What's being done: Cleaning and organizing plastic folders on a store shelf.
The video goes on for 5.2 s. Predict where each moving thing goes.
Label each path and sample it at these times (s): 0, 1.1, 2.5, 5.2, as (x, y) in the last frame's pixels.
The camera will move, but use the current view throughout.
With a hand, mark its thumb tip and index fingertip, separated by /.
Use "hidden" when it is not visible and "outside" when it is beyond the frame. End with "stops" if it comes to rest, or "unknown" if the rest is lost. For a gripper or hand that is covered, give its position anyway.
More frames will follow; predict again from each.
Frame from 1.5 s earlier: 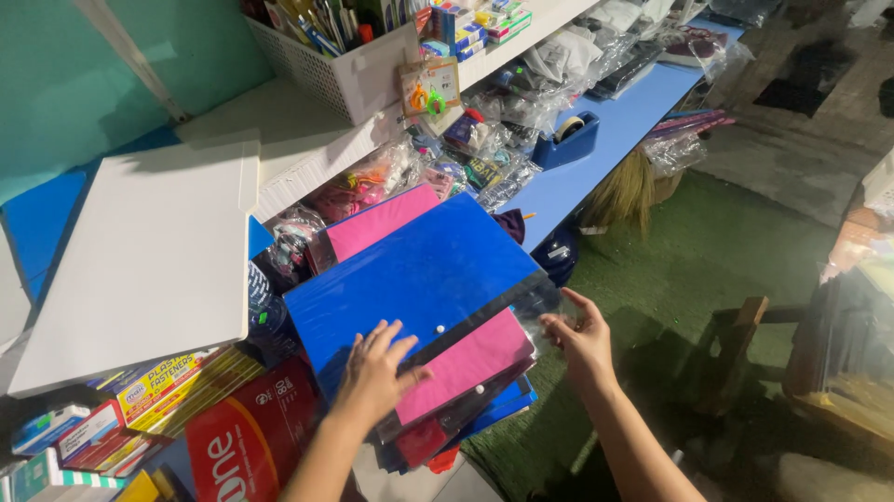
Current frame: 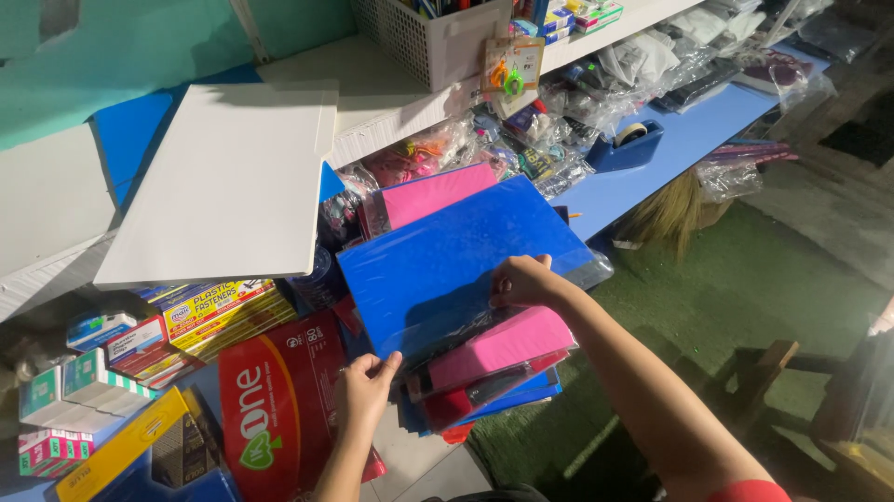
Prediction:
stack of white paper folders: (230, 181) (230, 181) (230, 181) (209, 168)
right hand: (496, 304)/(498, 295) (500, 309)/(501, 301) (502, 311)/(499, 301) (259, 196)/(258, 179)

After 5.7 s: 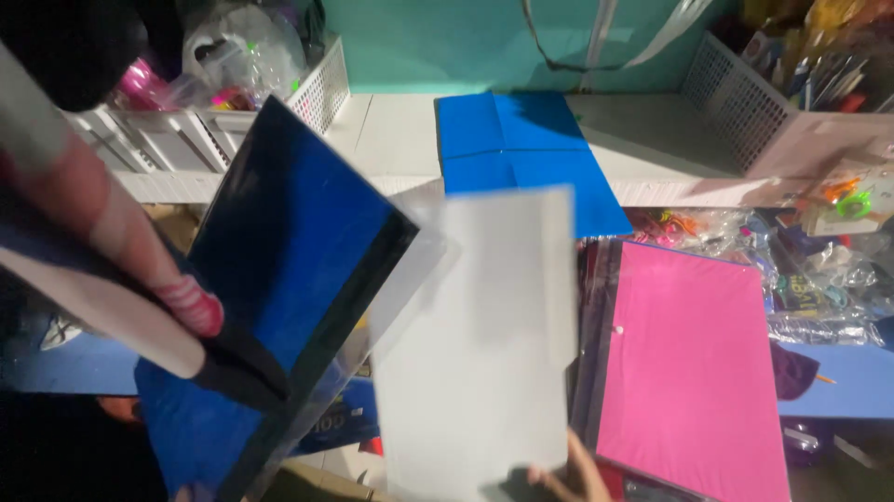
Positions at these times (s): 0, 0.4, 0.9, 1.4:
blue plastic envelope folder with black trim: hidden (351, 236) (377, 163) (385, 165)
stack of white paper folders: (475, 349) (456, 370) (437, 391) (436, 364)

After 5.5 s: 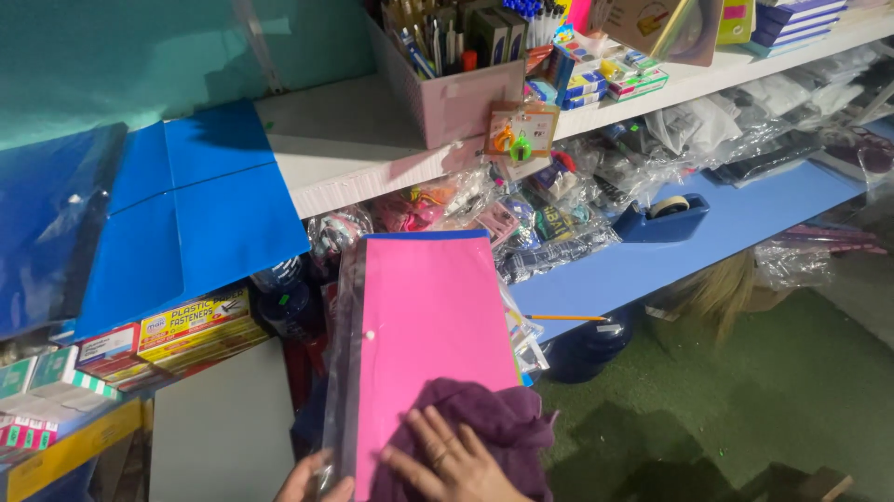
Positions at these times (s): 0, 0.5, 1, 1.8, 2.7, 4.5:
pink plastic envelope folder with black trim: (422, 356) (474, 314) (514, 268) (384, 395) (398, 384) (248, 388)
purple cleaning cloth: (475, 435) (640, 329) (530, 336) (426, 342) (382, 397) (473, 327)
left hand: (347, 475)/(333, 450) (379, 395)/(360, 351) (377, 390)/(386, 346) (304, 456)/(306, 446) (311, 465)/(284, 446) outside
right hand: (421, 481)/(388, 449) (656, 369)/(650, 323) unknown

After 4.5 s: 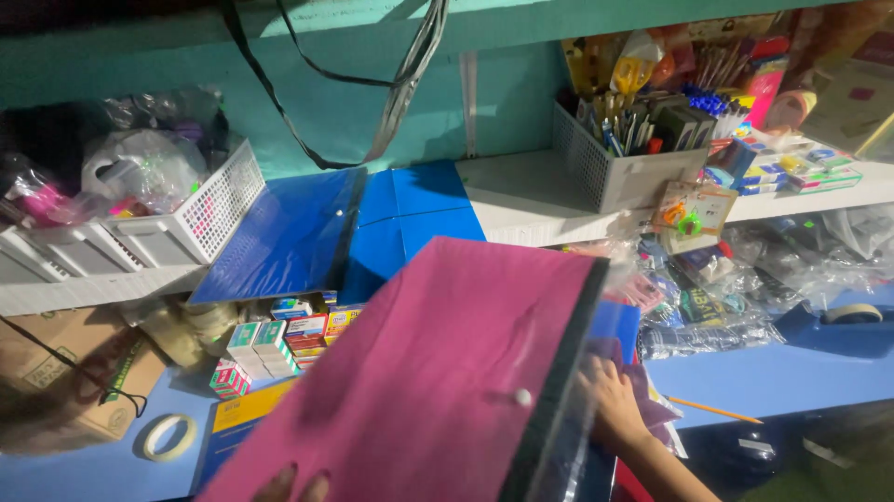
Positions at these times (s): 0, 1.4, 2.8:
pink plastic envelope folder with black trim: (426, 383) (290, 322) (289, 233)
purple cleaning cloth: (622, 388) (594, 382) (626, 359)
left hand: (331, 498)/(321, 475) (261, 394)/(247, 373) (445, 441)/(423, 419)
right hand: (579, 408)/(574, 365) (563, 390)/(562, 359) (627, 375)/(630, 351)

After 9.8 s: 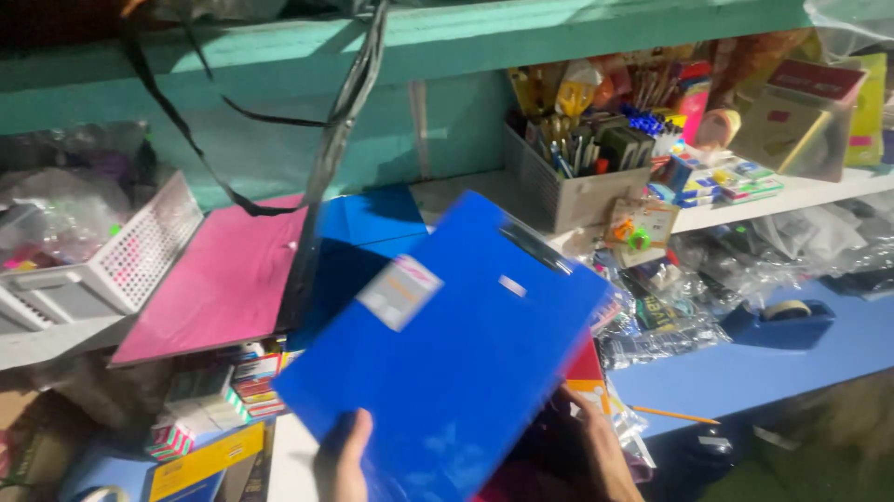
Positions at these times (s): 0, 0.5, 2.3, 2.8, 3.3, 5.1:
blue plastic envelope folder with black trim: hidden hidden (115, 300) (268, 335) (412, 367) hidden
pink plastic envelope folder with black trim: (223, 279) (223, 279) (15, 289) hidden hidden (108, 234)
blue clipboard folder: (447, 356) (548, 406) (548, 382) stops
left hand: (363, 409)/(369, 393) (471, 431)/(461, 429) (42, 373)/outside unknown
right hand: (594, 422)/(579, 396) (661, 407)/(663, 385) (482, 444)/(473, 424) (390, 416)/(400, 311) (528, 407)/(523, 384) (431, 445)/(410, 436)

